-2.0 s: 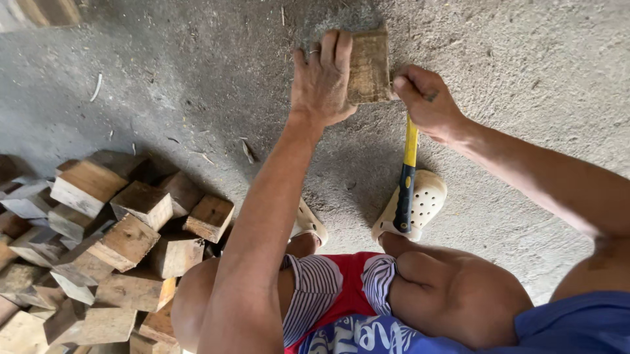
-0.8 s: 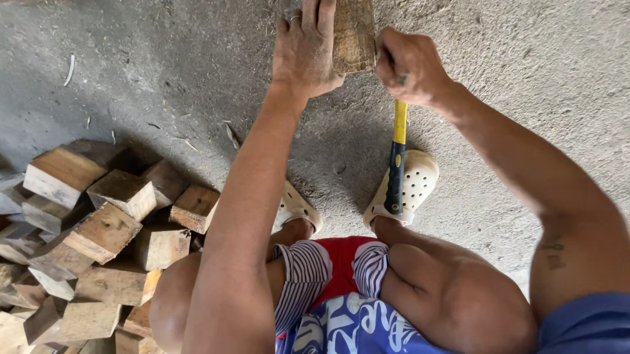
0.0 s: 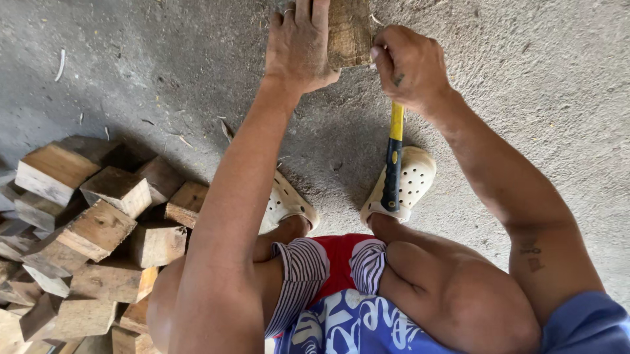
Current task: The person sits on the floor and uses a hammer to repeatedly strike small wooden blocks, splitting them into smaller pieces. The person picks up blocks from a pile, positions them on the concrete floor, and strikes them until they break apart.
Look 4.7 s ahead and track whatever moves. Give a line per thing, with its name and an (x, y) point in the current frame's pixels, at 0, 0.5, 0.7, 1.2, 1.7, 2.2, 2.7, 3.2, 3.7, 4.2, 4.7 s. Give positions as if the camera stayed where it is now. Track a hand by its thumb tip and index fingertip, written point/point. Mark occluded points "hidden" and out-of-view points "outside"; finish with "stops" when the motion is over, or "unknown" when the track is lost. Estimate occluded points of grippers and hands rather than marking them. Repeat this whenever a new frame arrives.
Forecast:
claw hammer with yellow and black handle: (396, 128) (396, 128) (396, 128) (396, 128) (396, 128) (396, 128) (408, 105) (460, 74) (389, 53) (407, 57) (446, 77)
yellowish-brown wooden block: (345, 31) (348, 34) (346, 34) (344, 31) (346, 32) (347, 28) (317, 37) (332, 28) (331, 28) (332, 24) (335, 18)
left hand: (333, 74)/outside (335, 75)/outside (334, 74)/outside (333, 70)/outside (333, 72)/outside (347, 80)/outside (318, 87)/(272, 12) (342, 75)/(284, 11) (342, 76)/(286, 14) (346, 70)/(287, 12) (354, 62)/(287, 18)
right hand: (381, 43)/(382, 53) (371, 133)/(373, 137) (385, 87)/(380, 83) (386, 53)/(379, 60) (356, 57)/(360, 63) (392, 112)/(405, 98) (395, 124)/(415, 97) (439, 104)/(434, 89) (395, 77)/(401, 73) (408, 84)/(403, 75) (415, 94)/(418, 84)

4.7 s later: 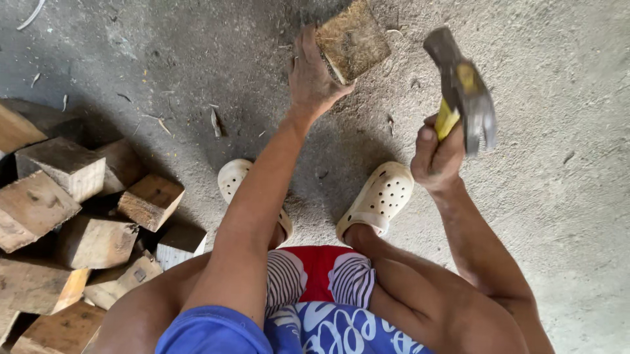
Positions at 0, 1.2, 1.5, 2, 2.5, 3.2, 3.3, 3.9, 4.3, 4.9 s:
claw hammer with yellow and black handle: (450, 110) (397, 87) (401, 79) (416, 108) (415, 110) (421, 96) (425, 92) (444, 51) (452, 62) (413, 78)
yellowish-brown wooden block: (351, 42) (354, 45) (358, 44) (355, 42) (353, 36) (328, 56) (331, 56) (341, 62) (340, 61) (345, 59)
left hand: (357, 85)/(311, 28) (363, 88)/(319, 26) (363, 86)/(320, 24) (358, 84)/(318, 23) (354, 81)/(313, 18) (337, 99)/(288, 31) (340, 95)/(298, 25) (348, 98)/(314, 36) (348, 99)/(316, 36) (351, 95)/(317, 32)
right hand: (422, 119)/(423, 112) (383, 94)/(382, 97) (383, 96)/(387, 90) (411, 120)/(402, 130) (408, 122)/(398, 130) (417, 113)/(406, 108) (422, 109)/(410, 103) (419, 80)/(414, 84) (411, 85)/(408, 89) (409, 99)/(406, 107)

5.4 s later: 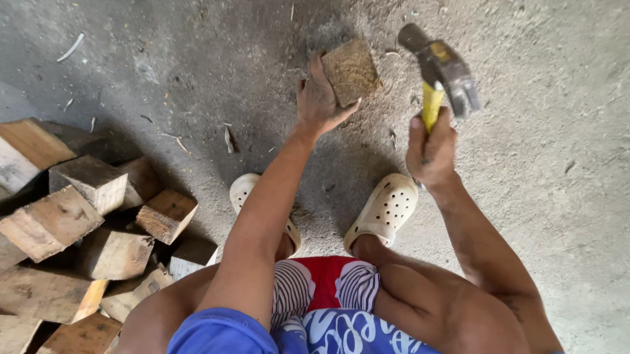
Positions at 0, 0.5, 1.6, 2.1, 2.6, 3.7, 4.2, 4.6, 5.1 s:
claw hammer with yellow and black handle: (432, 103) (393, 97) (408, 106) (408, 106) (482, 85) (428, 95) (438, 91) (470, 70) (416, 97)
yellowish-brown wooden block: (350, 72) (348, 68) (360, 68) (363, 72) (355, 72) (359, 71) (353, 76) (360, 80) (363, 76)
left hand: (358, 105)/(322, 53) (364, 103)/(318, 52) (375, 102)/(330, 54) (376, 105)/(331, 59) (376, 98)/(319, 69) (378, 99)/(324, 69) (374, 118)/(325, 92) (360, 111)/(332, 58) (359, 110)/(340, 57)
right hand: (410, 115)/(409, 118) (395, 112)/(400, 106) (408, 124)/(410, 130) (396, 124)/(401, 117) (455, 115)/(444, 111) (415, 119)/(417, 125) (427, 115)/(416, 121) (439, 95)/(429, 98) (419, 108)/(420, 116)

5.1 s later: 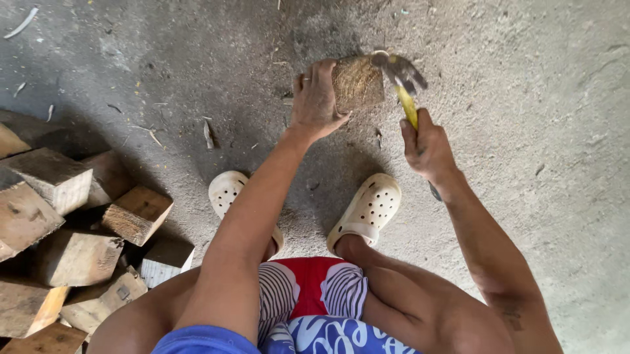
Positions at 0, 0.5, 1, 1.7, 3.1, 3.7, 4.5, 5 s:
claw hammer with yellow and black handle: (408, 106) (414, 103) (405, 115) (404, 117) (392, 141) (386, 132) (430, 96) (392, 127)
yellowish-brown wooden block: (355, 83) (358, 86) (354, 81) (361, 78) (343, 81) (341, 78) (338, 87) (342, 91)
left hand: (349, 115)/(334, 63) (352, 117)/(336, 64) (353, 115)/(330, 60) (353, 114)/(330, 60) (328, 96)/(334, 60) (330, 102)/(335, 61) (338, 114)/(332, 54) (337, 118)/(336, 59)
right hand: (412, 117)/(412, 125) (411, 121)/(409, 129) (402, 128)/(399, 140) (404, 133)/(400, 145) (397, 153)/(395, 151) (386, 143)/(387, 150) (426, 116)/(409, 123) (391, 142)/(392, 153)

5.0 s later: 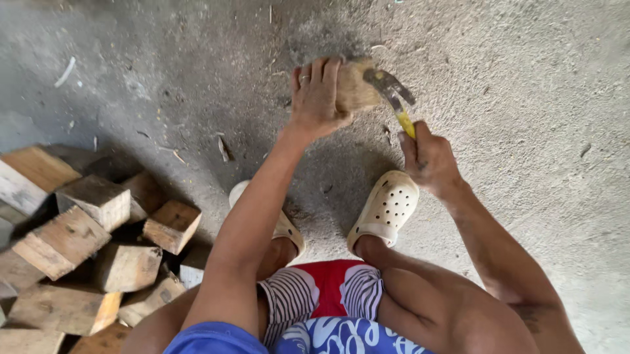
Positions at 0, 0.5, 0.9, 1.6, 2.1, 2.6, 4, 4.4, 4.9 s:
claw hammer with yellow and black handle: (404, 118) (386, 141) (390, 141) (391, 140) (398, 137) (396, 138) (442, 175) (422, 161) (402, 158)
yellowish-brown wooden block: (354, 87) (355, 87) (355, 87) (355, 87) (355, 87) (355, 87) outside outside outside
left hand: (349, 115)/(339, 57) (362, 47)/(360, 52) (354, 58)/(346, 68) (368, 53)/(363, 57) (316, 35)/(321, 38) (237, 106)/(221, 44) outside outside (29, 241)/outside
right hand: (404, 134)/(407, 145) (387, 156)/(394, 164) (390, 155)/(397, 164) (390, 153)/(398, 161) (397, 154)/(406, 159) (395, 155)/(401, 158) (410, 185)/(416, 186) (403, 174)/(409, 175) (391, 175)/(395, 177)

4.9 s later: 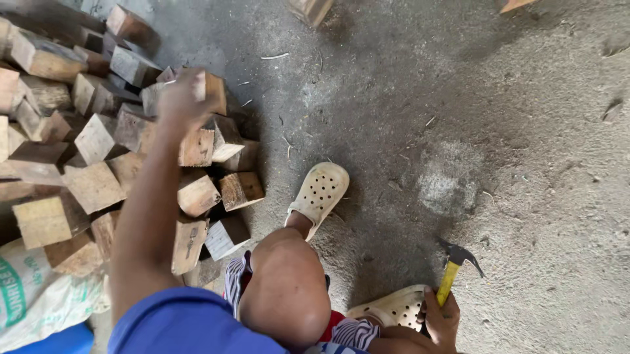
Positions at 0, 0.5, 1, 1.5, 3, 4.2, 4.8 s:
claw hammer with yellow and black handle: (447, 283) (450, 281) (450, 275) (446, 294) (445, 298) (418, 291) (438, 293)
dark gray-brown wooden block: hidden hidden outside (448, 105) (505, 175) (481, 170) (481, 170)
weathered gray wooden block: hidden hidden outside hidden hidden outside (557, 128)
left hand: (213, 99)/(204, 69) outside outside (457, 98)/(443, 97) (491, 200)/(535, 158) outside (514, 152)/(576, 93)
right hand: (427, 288)/(428, 292) (430, 273)/(432, 283) (435, 259)/(442, 270) (432, 289)/(443, 298) (427, 297)/(430, 309) (404, 287)/(418, 291) (424, 287)/(429, 297)

